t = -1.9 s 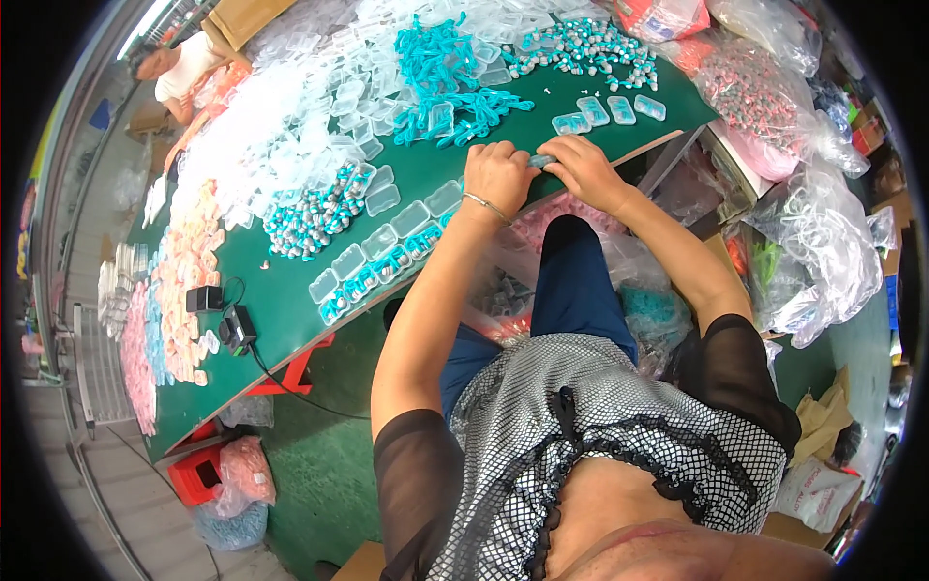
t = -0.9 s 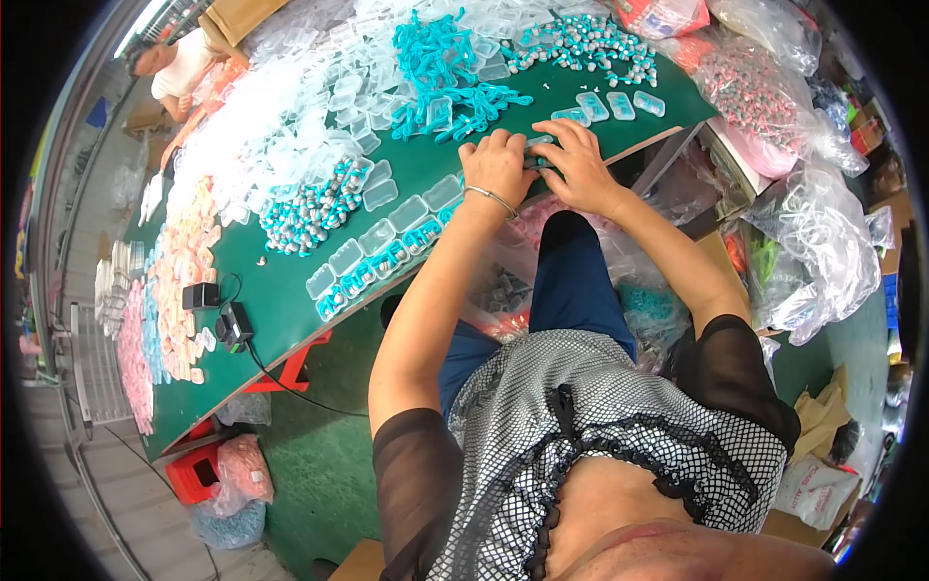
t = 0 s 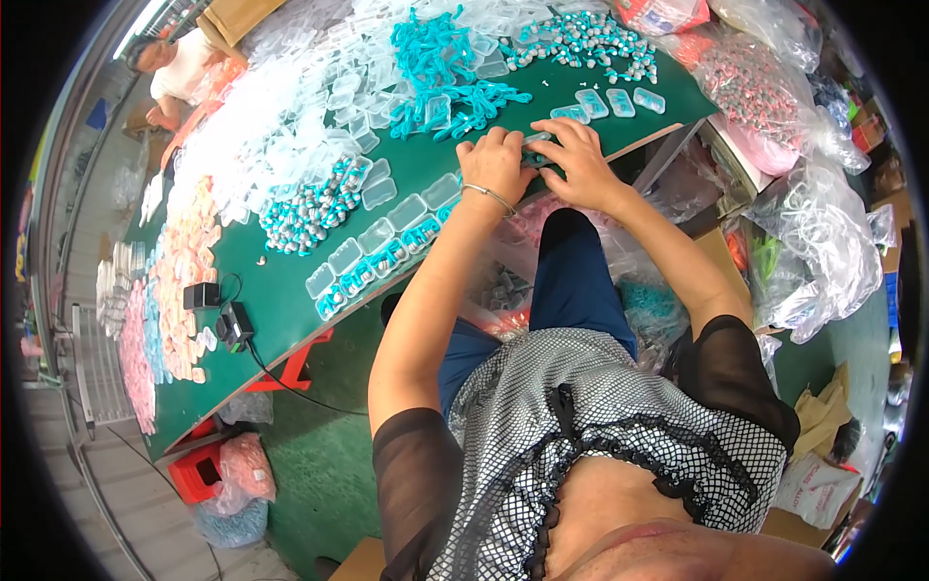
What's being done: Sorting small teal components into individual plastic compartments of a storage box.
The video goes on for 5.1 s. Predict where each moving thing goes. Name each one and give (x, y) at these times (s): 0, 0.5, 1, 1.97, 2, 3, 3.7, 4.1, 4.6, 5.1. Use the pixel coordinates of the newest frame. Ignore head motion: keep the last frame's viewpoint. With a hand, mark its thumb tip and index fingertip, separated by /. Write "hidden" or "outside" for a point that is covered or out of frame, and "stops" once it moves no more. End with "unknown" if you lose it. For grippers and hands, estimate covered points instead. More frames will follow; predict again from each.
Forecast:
clear case with teal parts: hidden hidden hidden (495, 177) (494, 177) (512, 180) (508, 175) (513, 169) (521, 169) (521, 184)
left hand: (530, 173)/(521, 141) (529, 163)/(519, 149) (531, 172)/(520, 152) (492, 214)/(479, 179) (493, 212)/(479, 175) (486, 184)/(483, 179) (520, 204)/(500, 179) (520, 200)/(500, 174) (520, 201)/(507, 184) (513, 207)/(504, 183)
right hand: (550, 170)/(533, 150) (546, 157)/(539, 136) (549, 160)/(543, 135) (500, 162)/(496, 147) (502, 163)/(499, 148) (506, 151)/(503, 148) (509, 144)/(504, 142) (510, 141)/(509, 137) (524, 148)/(526, 142) (541, 182)/(540, 172)

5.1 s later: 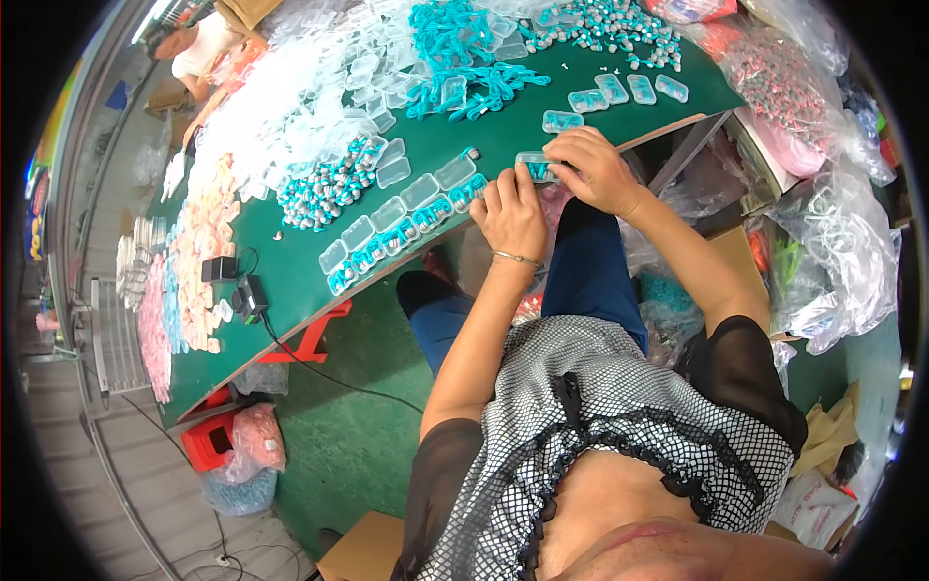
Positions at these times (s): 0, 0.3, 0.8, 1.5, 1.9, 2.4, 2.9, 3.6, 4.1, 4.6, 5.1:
clear case with teal parts: (536, 167) (537, 167) (544, 168) (526, 142) (522, 142) stops
clear case with teal parts: (462, 183) (462, 183) (462, 183) (462, 183) (463, 182) (476, 182) (487, 182) (497, 169) (505, 160) stops
clear case with teal parts: (427, 203) (427, 203) (427, 203) (424, 192) (426, 192) (434, 193) (431, 189) (435, 199) (438, 202) (448, 196) (461, 178)
left hand: (529, 189)/(521, 165) (529, 196)/(520, 171) (532, 184)/(527, 155) (480, 214)/(453, 185) (485, 212)/(459, 186) (491, 211)/(469, 183) (493, 196)/(475, 173) (444, 227)/(422, 204) (446, 212)/(424, 188) (457, 212)/(438, 193) (414, 247)/(385, 228)
right hand: (557, 165)/(556, 155) (558, 180)/(557, 166) (560, 180)/(554, 159) (546, 144)/(533, 127) (490, 145)/(485, 136) (487, 155)/(475, 148) (505, 185)/(492, 172) (456, 177)/(446, 159) (459, 203)/(444, 186) (479, 189)/(467, 178) (427, 193)/(408, 183)

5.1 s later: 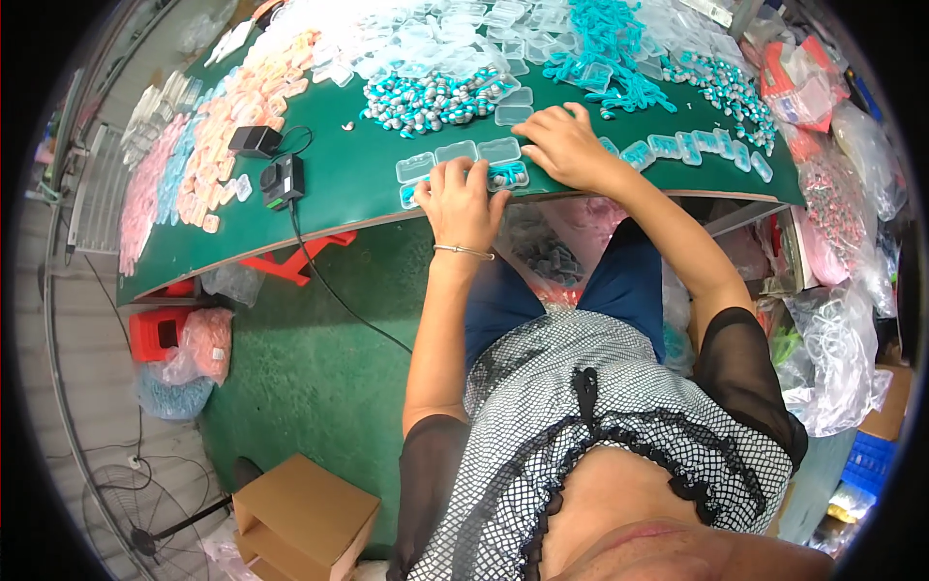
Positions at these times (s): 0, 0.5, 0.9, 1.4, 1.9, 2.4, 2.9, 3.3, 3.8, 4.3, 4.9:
clear case with teal parts: (504, 163) (514, 162) (516, 164) (517, 170) (515, 173) (520, 180) (531, 188) (560, 145) stops
clear case with teal parts: (457, 160) (461, 167) (461, 167) (461, 167) (461, 167) (461, 167) (461, 167) (461, 167) (467, 171) (482, 171) (477, 183)
left hand: (502, 195)/(486, 163) (517, 192)/(490, 156) (516, 192)/(494, 166) (517, 192)/(500, 175) (510, 199)/(496, 183) (511, 199)/(508, 172) (527, 200)/(519, 182) (463, 200)/(444, 175) (463, 201)/(444, 175) (474, 203)/(458, 184) (473, 209)/(462, 190)
right hand: (537, 150)/(523, 132) (528, 147)/(527, 136) (530, 149)/(530, 141) (536, 165)/(532, 154) (538, 181)/(533, 167) (536, 192)/(529, 171) (546, 193)/(539, 174) (575, 153)/(566, 132) (479, 155)/(483, 142) (492, 156)/(497, 142) (500, 201)/(492, 180)

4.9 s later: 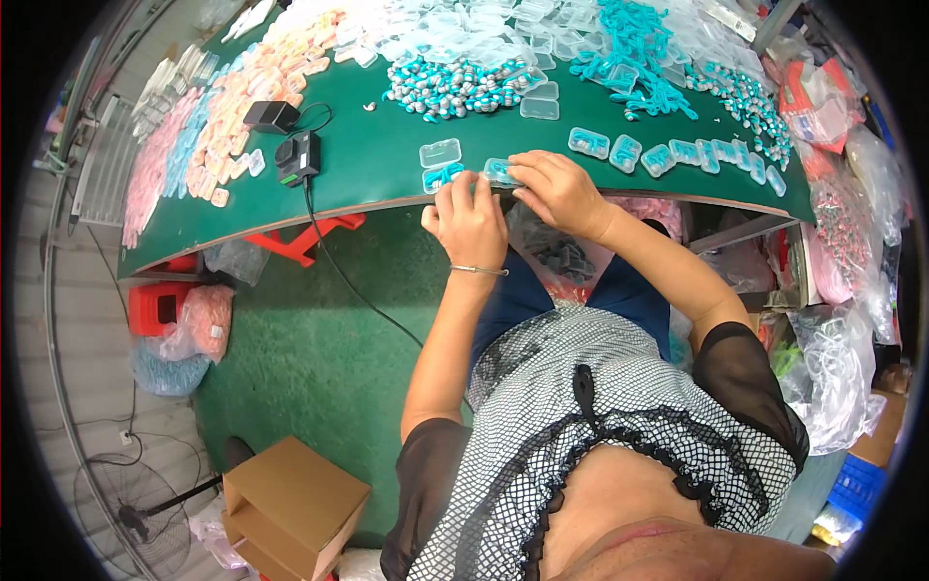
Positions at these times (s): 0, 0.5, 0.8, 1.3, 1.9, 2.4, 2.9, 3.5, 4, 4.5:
clear case with teal parts: (501, 171) (536, 186) (555, 157) hidden hidden hidden hidden hidden hidden (566, 143)
clear case with teal parts: (443, 166) (443, 166) (443, 166) (469, 168) (479, 166) (478, 167) (480, 167) (482, 166) (488, 171) (489, 172)
left hand: (494, 198)/(484, 178) (527, 199)/(518, 182) (493, 191)/(468, 158) (480, 198)/(459, 169) (496, 195)/(473, 171) (498, 195)/(473, 171) (498, 193)/(474, 171) (497, 192)/(474, 170) (497, 191)/(475, 158) (497, 192)/(476, 160)
right hand: (522, 192)/(516, 170) (544, 194)/(542, 175) (570, 170)/(565, 152) (519, 167)/(505, 156) (513, 177)/(510, 169) (512, 171)/(512, 167) (510, 157)/(506, 144) (501, 140)/(490, 130) (526, 159)/(510, 148) (532, 184)/(515, 164)

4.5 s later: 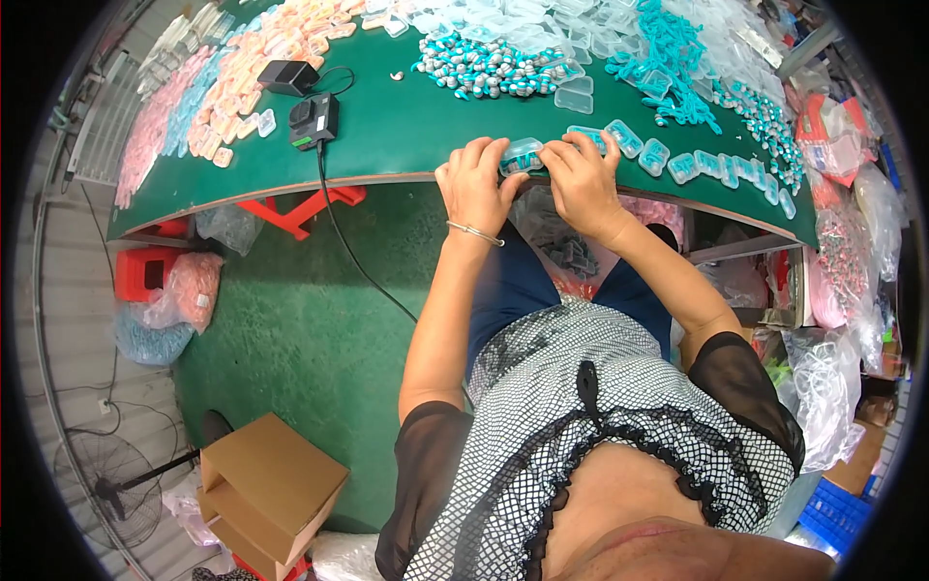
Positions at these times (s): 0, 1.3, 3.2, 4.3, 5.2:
clear case with teal parts: (624, 138) (654, 155) (606, 247) hidden hidden
clear case with teal parts: (585, 139) (585, 139) (550, 263) hidden hidden
clear case with teal parts: (521, 155) (591, 142) (560, 242) hidden hidden
clear case with teal parts: (771, 189) (771, 189) (771, 189) (771, 189) (756, 171)
clear case with teal parts: (787, 203) (787, 203) (787, 203) (786, 203) (753, 175)
left hand: (521, 177)/(505, 143) (575, 159)/(576, 125) (566, 262)/(563, 240) (723, 191)/(740, 166) (724, 175)/(729, 154)
right hand: (557, 174)/(544, 152) (652, 170)/(648, 131) (608, 250)/(603, 225) (784, 212)/(790, 194) (747, 178)/(757, 161)

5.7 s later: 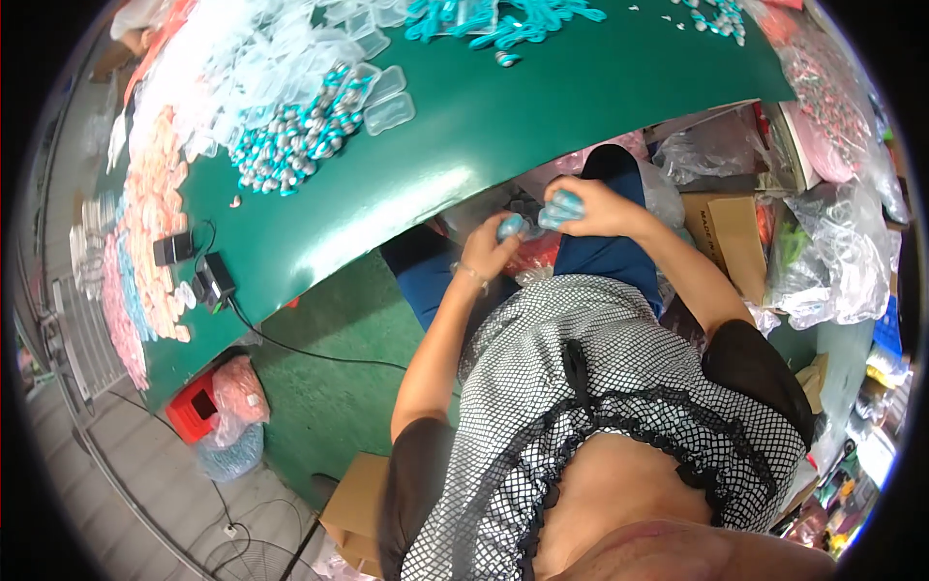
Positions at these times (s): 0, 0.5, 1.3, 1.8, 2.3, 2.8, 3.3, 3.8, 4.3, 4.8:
empty clear hinged case: (386, 100) (386, 100) (413, 86) (412, 153) (382, 169) (382, 176) (372, 189) (369, 196) (359, 191) (326, 214)
empty clear hinged case: (354, 87) (354, 87) (354, 87) (354, 87) (370, 77) (373, 62) (380, 73) (401, 179) (404, 174) (365, 192)
empty clear hinged case: (473, 15) (473, 15) (473, 15) (473, 15) (473, 15) (473, 15) (473, 15) (473, 15) (493, 7) (488, 19)
left hand: (523, 238)/(513, 216) (523, 231)/(519, 216) (408, 144)/(386, 122) (416, 165)/(403, 151) (409, 196)/(389, 190) (401, 206)/(387, 205) (386, 220)/(377, 216) (384, 229)/(371, 224) (418, 209)/(405, 191) (377, 224)/(366, 210)
right hand: (564, 225)/(552, 195) (540, 232)/(533, 216) (427, 106)/(412, 47) (439, 154)/(417, 141) (403, 83)/(395, 76) (390, 50)/(387, 51) (406, 64)/(407, 60) (444, 197)/(430, 187) (491, 15)/outside outside

